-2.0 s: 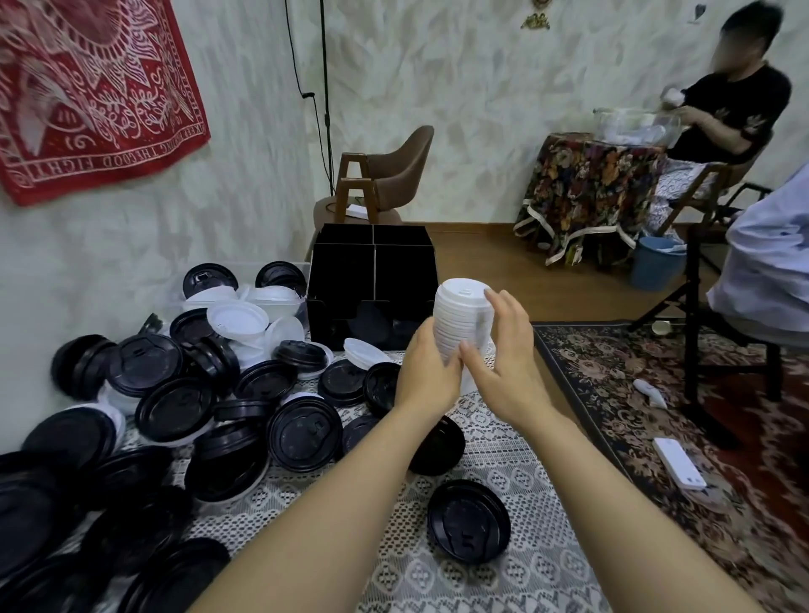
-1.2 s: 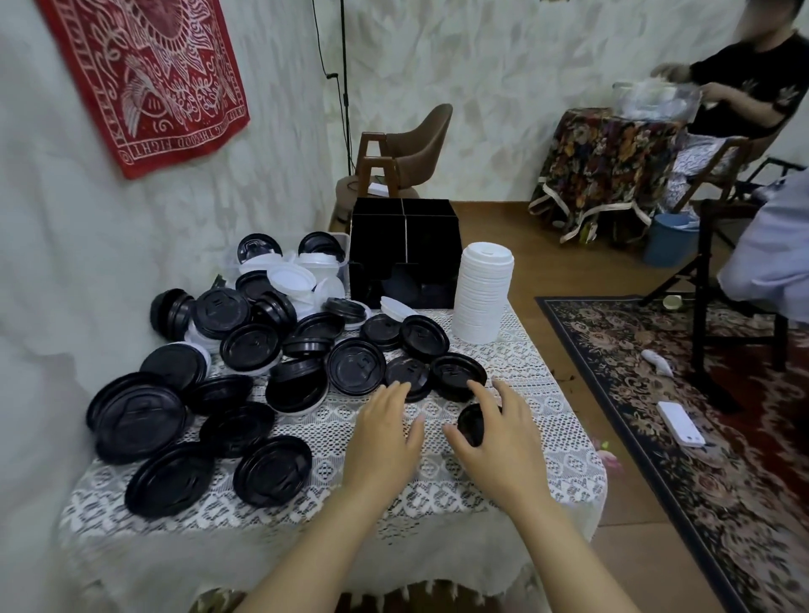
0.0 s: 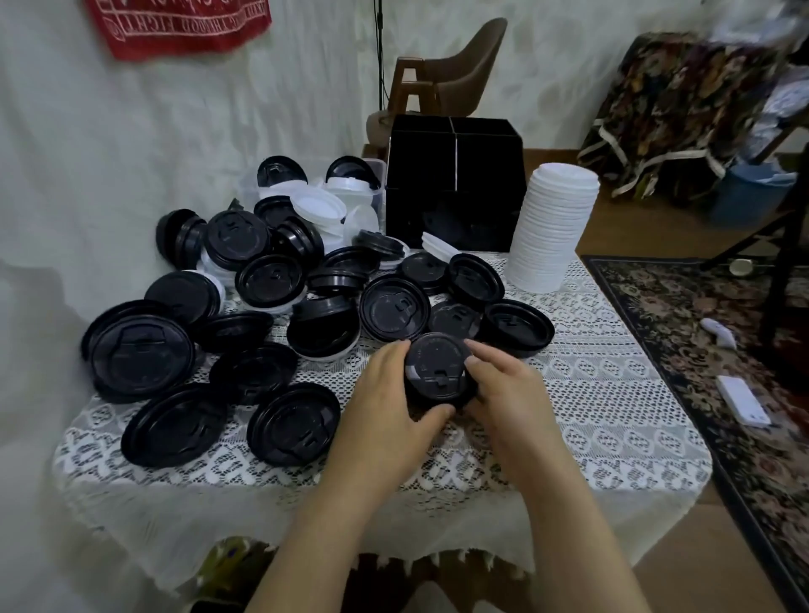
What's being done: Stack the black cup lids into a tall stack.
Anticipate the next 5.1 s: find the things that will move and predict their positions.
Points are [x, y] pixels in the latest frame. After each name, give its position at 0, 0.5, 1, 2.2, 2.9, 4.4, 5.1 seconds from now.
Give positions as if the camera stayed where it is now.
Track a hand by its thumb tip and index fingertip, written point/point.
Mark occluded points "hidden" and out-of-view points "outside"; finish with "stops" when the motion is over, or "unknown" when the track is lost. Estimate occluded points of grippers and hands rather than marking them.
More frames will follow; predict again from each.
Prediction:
black cup lid: [439, 368] [431, 388] [431, 388] hidden hidden hidden hidden
black cup lid: [293, 423] [293, 423] [369, 361] [432, 382] [414, 387] [415, 387] hidden
black cup lid: [516, 327] [516, 327] [516, 327] [516, 327] [513, 325] [507, 366] [429, 368]
left hand: [452, 397]/[417, 330] [407, 391]/[398, 336] [367, 360]/[375, 337] [415, 410]/[407, 336] [420, 424]/[404, 345] [423, 422]/[408, 342] [425, 428]/[391, 323]
right hand: [465, 360]/[450, 338] [442, 405]/[461, 338] [448, 384]/[443, 332] [428, 406]/[436, 342] [489, 345]/[498, 312] [464, 406]/[525, 319] [420, 409]/[421, 336]

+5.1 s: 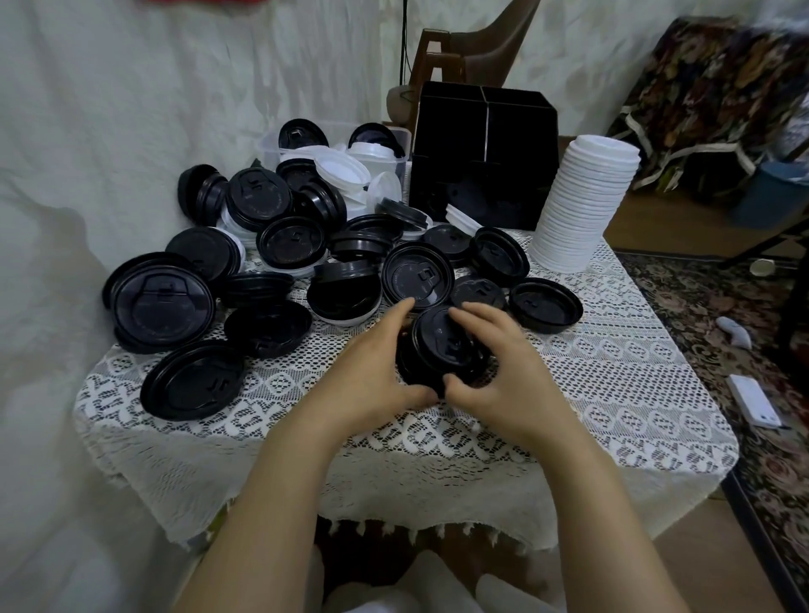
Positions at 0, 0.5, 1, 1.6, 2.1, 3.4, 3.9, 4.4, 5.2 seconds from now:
black cup lid: [449, 340] [437, 352] [437, 353] [438, 354] [437, 355] hidden hidden hidden hidden
black cup lid: [268, 327] [268, 327] [308, 349] [357, 376] [358, 388] [437, 341] [438, 353] [431, 352] [426, 353]
left hand: [446, 396]/[415, 290] [408, 356]/[406, 299] [302, 306]/[308, 290] [337, 304]/[352, 311] [338, 418]/[395, 344] [437, 371]/[440, 304] [435, 383]/[445, 313] [442, 392]/[437, 316] [440, 391]/[433, 320]
right hand: [442, 377]/[446, 304] [431, 387]/[429, 319] [432, 388]/[430, 321] [432, 386]/[429, 320] [432, 385]/[430, 319] [444, 389]/[456, 293] [447, 380]/[447, 318] [442, 381]/[442, 322] [544, 327]/[546, 333]

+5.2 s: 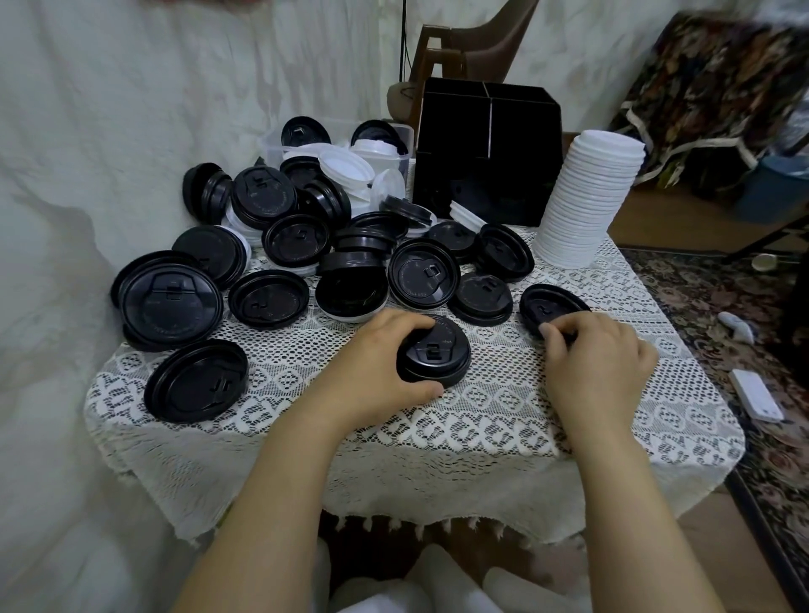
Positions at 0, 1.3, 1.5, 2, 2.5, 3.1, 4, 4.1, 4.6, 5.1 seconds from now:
black cup lid: [552, 311] [513, 364] [511, 361] [513, 345] [444, 347] [441, 354] stops
black cup lid: [351, 292] [351, 292] [351, 292] [351, 292] [351, 292] [345, 276] [345, 275] [351, 283] [343, 363] [357, 362]
left hand: [448, 386]/[440, 315] [446, 384]/[438, 314] [445, 385]/[437, 315] [441, 389]/[429, 296] [437, 402]/[424, 285] [368, 311]/[356, 276] [335, 259]/[344, 261] [309, 256]/[328, 247] [313, 320]/[325, 333] [373, 391]/[354, 315]
right hand: [550, 322]/[552, 328] [537, 308]/[518, 322] [493, 342]/[520, 311] [490, 376]/[514, 311] [433, 380]/[438, 308] [430, 385]/[436, 317] stops

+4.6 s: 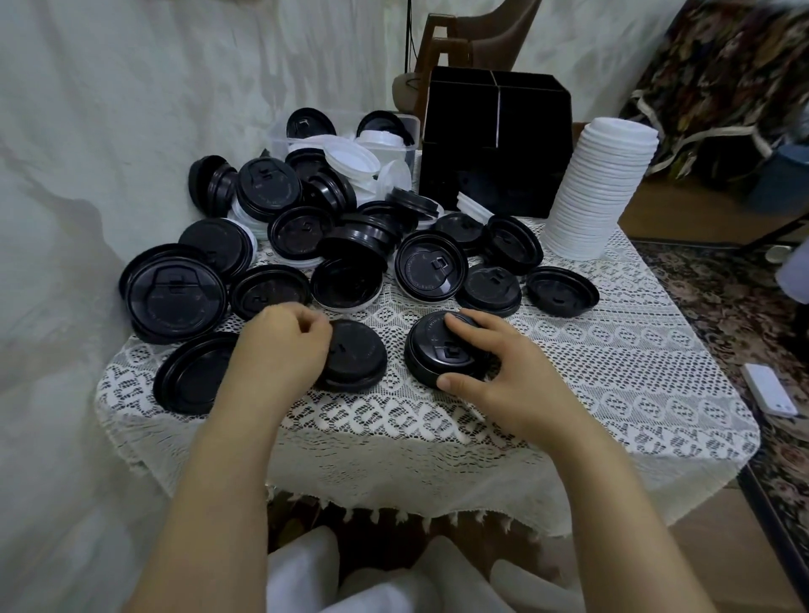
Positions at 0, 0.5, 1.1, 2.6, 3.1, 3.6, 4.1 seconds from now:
black cup lid: [350, 355] [364, 354] [392, 317] [450, 344] stops
black cup lid: [562, 291] [562, 291] [562, 291] [563, 287] [557, 305] [533, 345] [531, 346]
left hand: [320, 312]/[332, 325] [380, 383]/[361, 307] [402, 349]/[387, 276] [464, 379]/[451, 300] stops
right hand: [435, 376]/[442, 308] [434, 377]/[442, 309] [433, 383]/[449, 302] [547, 333]/[560, 293] [584, 302]/[585, 285] [576, 334]/[570, 305] [516, 374]/[525, 311]

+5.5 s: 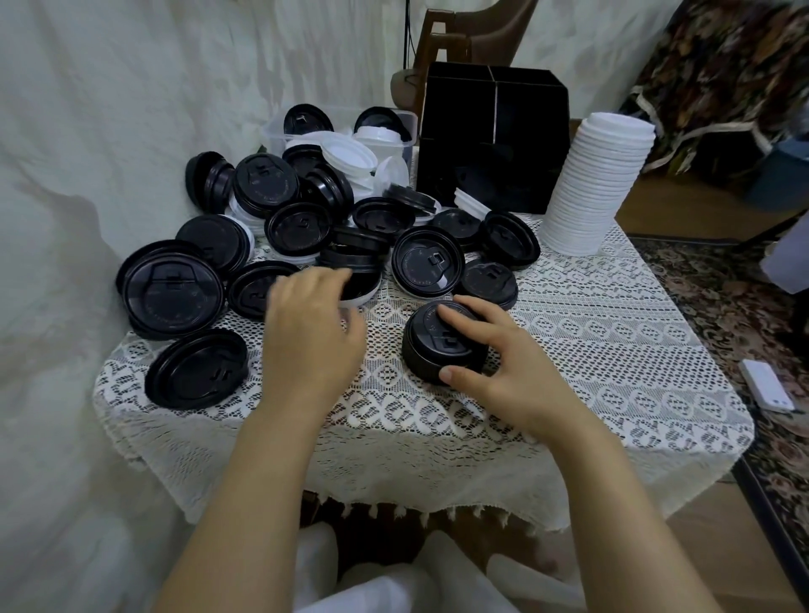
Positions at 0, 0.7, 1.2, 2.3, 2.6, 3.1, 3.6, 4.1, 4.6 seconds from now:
black cup lid: [260, 289] [274, 281] [358, 335] [361, 339] [391, 312] [448, 329] stops
left hand: [348, 306]/[342, 269] [299, 300]/[290, 286] [320, 297]/[340, 286] [387, 362]/[346, 282] [408, 339]/[385, 264] [462, 356]/[447, 287] [465, 361]/[450, 294] [458, 372]/[448, 296] [460, 371]/[449, 296]
right hand: [439, 367]/[436, 302] [440, 368]/[437, 301] [438, 367]/[434, 301] [439, 368]/[434, 302] [440, 374]/[455, 286] [439, 374]/[466, 283] [474, 345]/[470, 293] [471, 353]/[466, 299] [490, 317]/[493, 266]

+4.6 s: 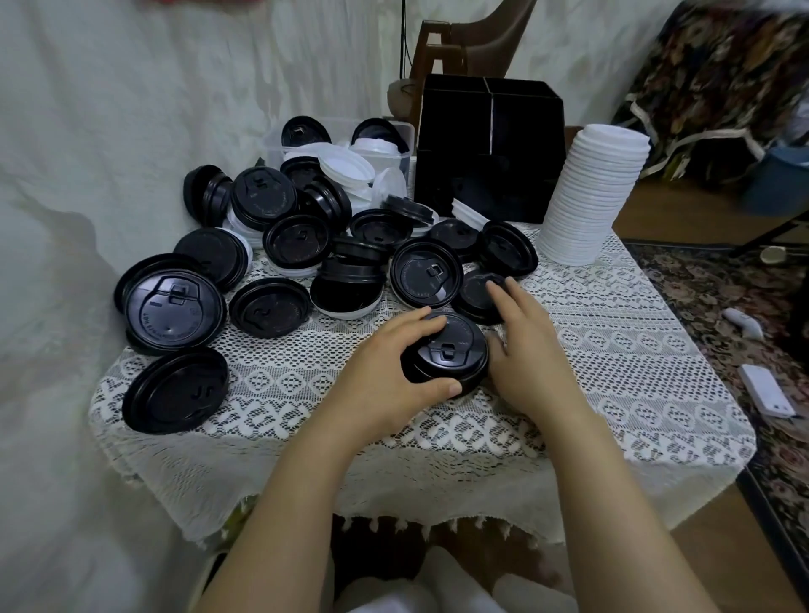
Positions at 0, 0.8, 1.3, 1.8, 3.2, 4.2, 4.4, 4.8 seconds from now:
black cup lid: [482, 296] [491, 303] [497, 305] [513, 315] [457, 331] [449, 342] stops
left hand: [460, 385]/[448, 309] [463, 381]/[451, 309] [466, 381]/[452, 309] [465, 380]/[453, 309] [457, 396]/[419, 280] [436, 378]/[427, 301] [371, 328]/[370, 282] [290, 338]/[297, 304]
right hand: [489, 329]/[492, 278] [478, 324]/[497, 289] [484, 322]/[507, 311] [480, 328]/[529, 304] [453, 370]/[449, 309] [446, 380]/[442, 320] stops

